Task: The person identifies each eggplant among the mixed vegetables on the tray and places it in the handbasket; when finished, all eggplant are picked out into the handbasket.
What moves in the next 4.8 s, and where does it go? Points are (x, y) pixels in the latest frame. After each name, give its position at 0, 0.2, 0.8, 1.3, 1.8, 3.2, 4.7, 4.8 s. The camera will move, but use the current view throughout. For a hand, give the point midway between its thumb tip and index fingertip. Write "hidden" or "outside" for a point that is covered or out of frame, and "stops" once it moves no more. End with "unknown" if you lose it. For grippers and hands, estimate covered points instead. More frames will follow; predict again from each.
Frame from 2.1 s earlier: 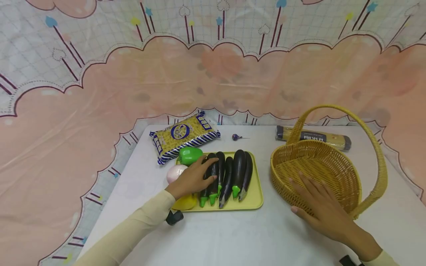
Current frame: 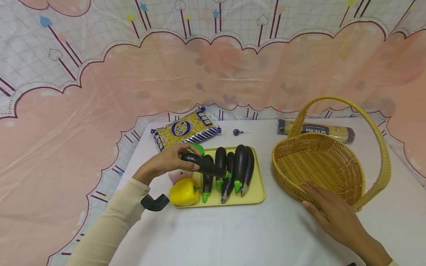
dark eggplant with green stem: (205, 165) (216, 157) (248, 144) (264, 144) (283, 144) (339, 158) (298, 156) (300, 155)
left hand: (194, 163) (199, 158) (233, 142) (251, 146) (267, 146) (327, 150) (317, 154) (312, 155)

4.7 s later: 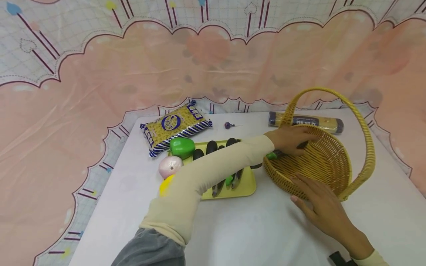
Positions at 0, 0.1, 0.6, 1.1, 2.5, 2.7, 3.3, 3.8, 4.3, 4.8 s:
plump dark eggplant with green stem: (231, 164) (231, 164) (231, 164) (227, 166) (227, 170) (227, 170) (233, 154) (250, 140) (285, 136) (303, 140)
left hand: (307, 147) (301, 147) (259, 149) (232, 157) (226, 173) (225, 172) (232, 156) (254, 144) (290, 137) (306, 142)

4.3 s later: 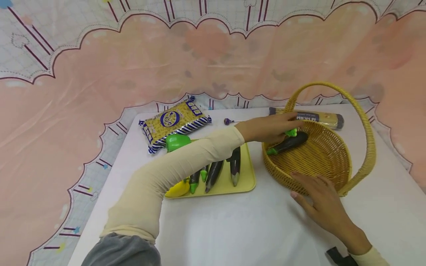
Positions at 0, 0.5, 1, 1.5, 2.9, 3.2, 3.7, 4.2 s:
dark eggplant with green stem: (290, 143) (290, 143) (290, 143) (304, 158) (299, 155) (297, 151) stops
plump dark eggplant with green stem: (285, 132) (302, 136) (309, 143) (309, 145) (313, 156) stops
left hand: (291, 133) (306, 139) (314, 146) (312, 153) (298, 156) (281, 151) (259, 149) (239, 156)

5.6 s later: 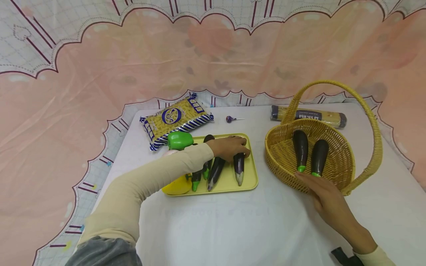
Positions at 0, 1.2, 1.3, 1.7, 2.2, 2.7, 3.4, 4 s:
purple eggplant with pale tip: (239, 161) (247, 145) (252, 144) (268, 140) (283, 144) (294, 151) (297, 160) (309, 163)
left hand: (234, 159) (242, 144) (245, 143) (263, 136) (280, 138) (291, 143) (296, 159) (306, 153)

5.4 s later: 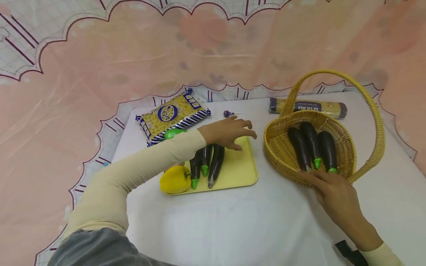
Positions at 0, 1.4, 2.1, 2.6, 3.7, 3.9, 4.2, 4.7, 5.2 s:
purple eggplant with pale tip: (216, 163) (218, 165) (221, 162) (239, 152) (297, 146) (302, 149) (304, 152) (301, 153) (297, 152)
left hand: (244, 145) (216, 158) (217, 154) (234, 144) (291, 130) (296, 136) (297, 140) stops

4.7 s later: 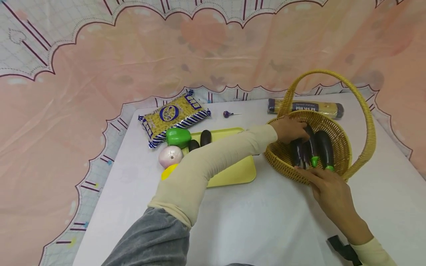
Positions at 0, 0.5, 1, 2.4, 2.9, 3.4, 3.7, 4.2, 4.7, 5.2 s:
purple eggplant with pale tip: (297, 150) (293, 150) (292, 151) (282, 147) stops
dark eggplant with green stem: (206, 139) (206, 139) (206, 139) (206, 139) (205, 152) (208, 151) (208, 151) (216, 148) (227, 146) (239, 143)
left hand: (293, 142) (293, 140) (290, 140) (209, 148) (204, 145) (205, 149) (205, 149) (211, 146) (221, 144) (234, 141)

